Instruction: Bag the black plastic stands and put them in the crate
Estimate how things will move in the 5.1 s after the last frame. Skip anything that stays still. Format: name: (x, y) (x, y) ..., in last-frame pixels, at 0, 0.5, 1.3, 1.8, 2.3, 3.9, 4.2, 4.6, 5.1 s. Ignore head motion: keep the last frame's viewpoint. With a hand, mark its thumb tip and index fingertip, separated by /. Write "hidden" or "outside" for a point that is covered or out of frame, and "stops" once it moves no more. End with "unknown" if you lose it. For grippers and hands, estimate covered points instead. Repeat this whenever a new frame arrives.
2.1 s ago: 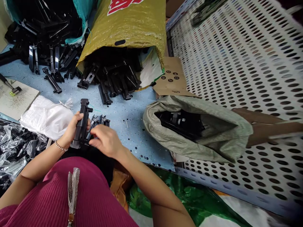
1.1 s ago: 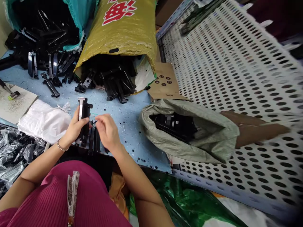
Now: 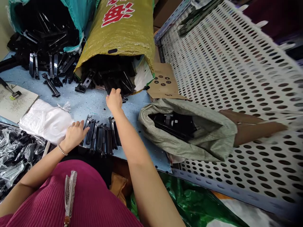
black plastic stand: (109, 88) (90, 117) (83, 125) (91, 127) (89, 126) (83, 130) (92, 126) (79, 124) (75, 123)
left hand: (88, 128)/(84, 122) (95, 114)/(95, 113) (87, 120)/(81, 109) (95, 131)/(89, 114) (91, 132)/(87, 116) (81, 123)/(82, 118) (69, 134)/(65, 133) (65, 135)/(63, 135) (62, 130)/(58, 130)
right hand: (106, 88)/(109, 91) (87, 138)/(83, 132) (85, 138)/(85, 144) (97, 125)/(98, 124) (95, 127)/(97, 126) (92, 141)/(95, 128) (90, 138)/(88, 134) (81, 134)/(75, 131) (78, 132)/(72, 131)

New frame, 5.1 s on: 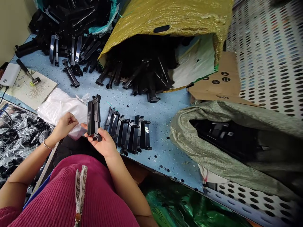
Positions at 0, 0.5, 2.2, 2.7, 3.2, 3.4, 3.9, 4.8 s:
black plastic stand: (112, 122) (112, 122) (112, 122) (112, 122) (112, 122) (112, 122) (112, 122) (97, 126)
left hand: (78, 123)/(74, 122) (66, 121)/(73, 123) unknown
right hand: (96, 128)/(89, 126) (95, 132)/(88, 129) (81, 145)/(79, 141) (78, 146)/(77, 143) (74, 148)/(74, 145) (75, 149)/(74, 146) (113, 130)/(114, 132) (93, 135)/(89, 133)

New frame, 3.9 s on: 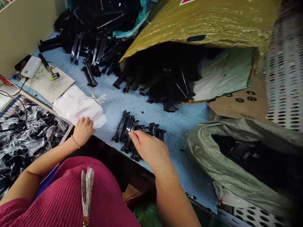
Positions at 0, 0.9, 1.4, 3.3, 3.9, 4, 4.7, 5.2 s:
black plastic stand: (124, 127) (112, 126) (102, 136) hidden hidden hidden hidden hidden
black plastic stand: (132, 134) (132, 134) (132, 134) (132, 134) (132, 134) (128, 130) (105, 113) (107, 115)
clear plastic bag: hidden (93, 124) (92, 112) hidden hidden hidden hidden hidden
left hand: (95, 128)/(93, 126) (85, 121)/(90, 123) (86, 128)/(98, 121) (36, 132)/(34, 135) (91, 125)/(90, 127) (91, 124)/(88, 125) (90, 121)/(85, 118) (88, 121)/(86, 120)
right hand: (128, 132)/(128, 135) (108, 134)/(103, 132) (102, 141)/(94, 140) (89, 147)/(87, 142) (132, 144)/(137, 142) (129, 141)/(132, 136) (103, 126)/(102, 125) (105, 127)/(106, 128)

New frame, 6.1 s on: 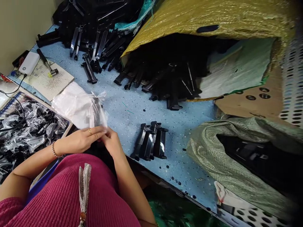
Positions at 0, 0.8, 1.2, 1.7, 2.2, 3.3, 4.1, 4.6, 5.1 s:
black plastic stand: (145, 141) (145, 141) (145, 141) (144, 139) (131, 126) (113, 133) (117, 122) hidden hidden
clear plastic bag: hidden (101, 122) (103, 115) (96, 118) (97, 118) (100, 116) (117, 120) hidden hidden
left hand: (94, 139)/(108, 130) (22, 144)/(18, 145) (104, 124)/(102, 118) (100, 117)/(90, 115) (101, 117)/(91, 115) (95, 119)/(103, 113) (105, 144)/(120, 137) (29, 143)/(28, 143) (29, 136)/(26, 139)
right hand: (96, 131)/(96, 132) (109, 121)/(111, 120) (109, 118)/(108, 117) (141, 150)/(147, 145) (130, 133)/(130, 128) (115, 142)/(108, 142) (113, 134)/(113, 130) (125, 135)/(125, 131) (143, 134)/(143, 131)

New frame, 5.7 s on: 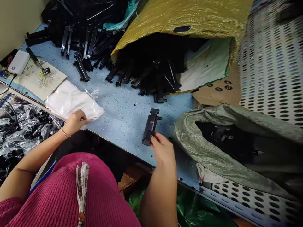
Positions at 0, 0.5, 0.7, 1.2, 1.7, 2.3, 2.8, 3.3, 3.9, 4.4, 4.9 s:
black plastic stand: (151, 127) (115, 126) (100, 132) (99, 123) (96, 119) (55, 123) hidden hidden hidden hidden hidden
stack of clear plastic bags: (73, 103) (73, 103) (73, 103) (73, 103) (73, 103) (73, 106) (73, 110) (71, 110) (73, 106) (75, 104) (75, 103)
clear plastic bag: (92, 113) (92, 116) (92, 113) (88, 110) (94, 115) (59, 122) hidden hidden hidden hidden hidden
left hand: (87, 119)/(85, 122) (84, 116)/(88, 118) (81, 116)/(89, 110) (82, 127)/(91, 122) (92, 138)/(105, 128) (69, 145)/(73, 138) (33, 156)/(34, 157) (34, 152)/(31, 152) (70, 112)/(67, 113) (68, 108)/(66, 112) (68, 105)/(65, 101)
right hand: (146, 132)/(148, 133) (106, 134)/(97, 132) (102, 137)/(96, 138) (101, 129)/(97, 129) (97, 127)/(95, 132) (87, 115)/(83, 107) (83, 118)/(85, 111) (83, 114)/(85, 111) (81, 116)/(77, 108) (80, 118)/(74, 113) (69, 117)/(68, 111)

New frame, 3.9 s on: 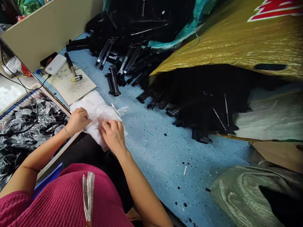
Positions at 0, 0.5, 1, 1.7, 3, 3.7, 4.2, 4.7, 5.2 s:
black plastic stand: (113, 81) (113, 81) (113, 81) (113, 81) (114, 80) (146, 135) (154, 139) (179, 172) (179, 172)
black plastic stand: hidden hidden hidden hidden hidden (185, 93) (185, 93) (179, 92) (167, 143)
left hand: (90, 120)/(87, 121) (91, 117)/(87, 120) (91, 114)/(89, 108) (72, 102)/(68, 95) (80, 112)/(77, 117) (157, 133)/(148, 126) (159, 134)/(146, 125) (153, 148)/(154, 141) (167, 135)/(157, 123)
right hand: (101, 128)/(99, 118) (99, 130)/(94, 122) (87, 125)/(87, 119) (81, 124)/(83, 112) (111, 100)/(112, 95) (169, 138)/(150, 135) (149, 150)/(139, 156) (181, 90)/(169, 94) (170, 135)/(163, 132)

